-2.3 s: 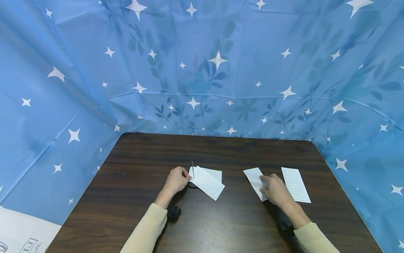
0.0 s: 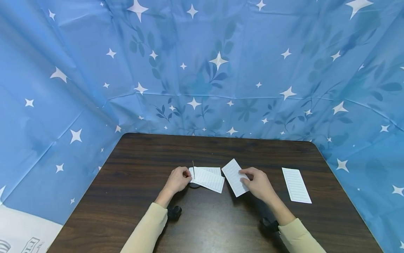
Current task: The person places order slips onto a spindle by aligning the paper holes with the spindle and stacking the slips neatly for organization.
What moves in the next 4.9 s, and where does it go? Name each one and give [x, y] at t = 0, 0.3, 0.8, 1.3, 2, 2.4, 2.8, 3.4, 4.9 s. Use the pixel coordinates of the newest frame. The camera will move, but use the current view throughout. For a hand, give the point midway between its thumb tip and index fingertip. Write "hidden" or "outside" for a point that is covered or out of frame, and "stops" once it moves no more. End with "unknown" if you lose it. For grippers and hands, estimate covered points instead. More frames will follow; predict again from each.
white lined order slip: [236, 178] [234, 175] [227, 173] [221, 169] [213, 167] [210, 167] [206, 167] stops
left hand: [193, 178] [193, 179] [193, 179] [193, 178] [193, 178] [193, 179] [193, 178] [190, 168] [194, 159]
right hand: [245, 176] [242, 174] [236, 172] [230, 169] [222, 167] [219, 166] [215, 166] [213, 168] [212, 169]

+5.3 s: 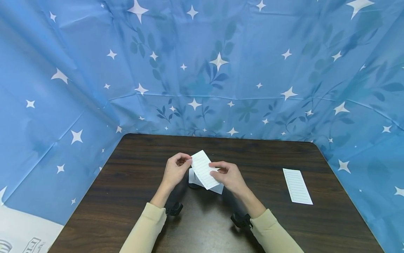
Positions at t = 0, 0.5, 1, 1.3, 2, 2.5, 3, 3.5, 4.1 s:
white lined order slip: [205, 170] [205, 171] [205, 175] [205, 178] [206, 181] [206, 182] stops
left hand: [195, 159] [195, 161] [195, 166] [195, 169] [195, 174] [195, 176] stops
right hand: [212, 171] [212, 172] [212, 175] [213, 177] [215, 181] [216, 184] [218, 185] stops

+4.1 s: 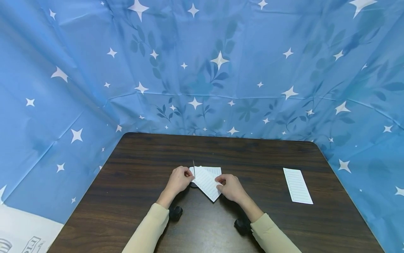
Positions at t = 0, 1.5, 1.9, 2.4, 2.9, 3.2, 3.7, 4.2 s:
right hand: [220, 185] [240, 187] [248, 186] [259, 182] [267, 179] [273, 179] [283, 180] [295, 181]

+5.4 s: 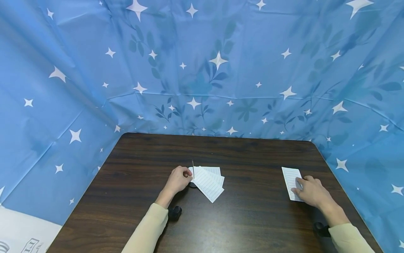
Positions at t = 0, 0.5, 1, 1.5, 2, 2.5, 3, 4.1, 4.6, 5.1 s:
white lined order slip: [294, 184] [292, 185] [289, 186] [285, 186] [275, 186] [263, 185] [255, 184] [243, 178] [239, 176] [233, 173]
right hand: [301, 185] [299, 186] [296, 186] [290, 184] [281, 182] [270, 182] [262, 181] [249, 176] [243, 173] [238, 170]

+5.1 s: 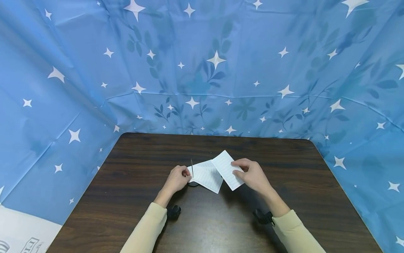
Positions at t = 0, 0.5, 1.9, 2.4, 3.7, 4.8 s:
white lined order slip: [229, 170] [223, 167] [208, 165] [205, 165] [205, 168] [204, 178]
left hand: [192, 178] [193, 178] [192, 175] [187, 158] [191, 158] [193, 168]
right hand: [236, 169] [231, 166] [215, 163] [213, 163] [211, 167] [211, 176]

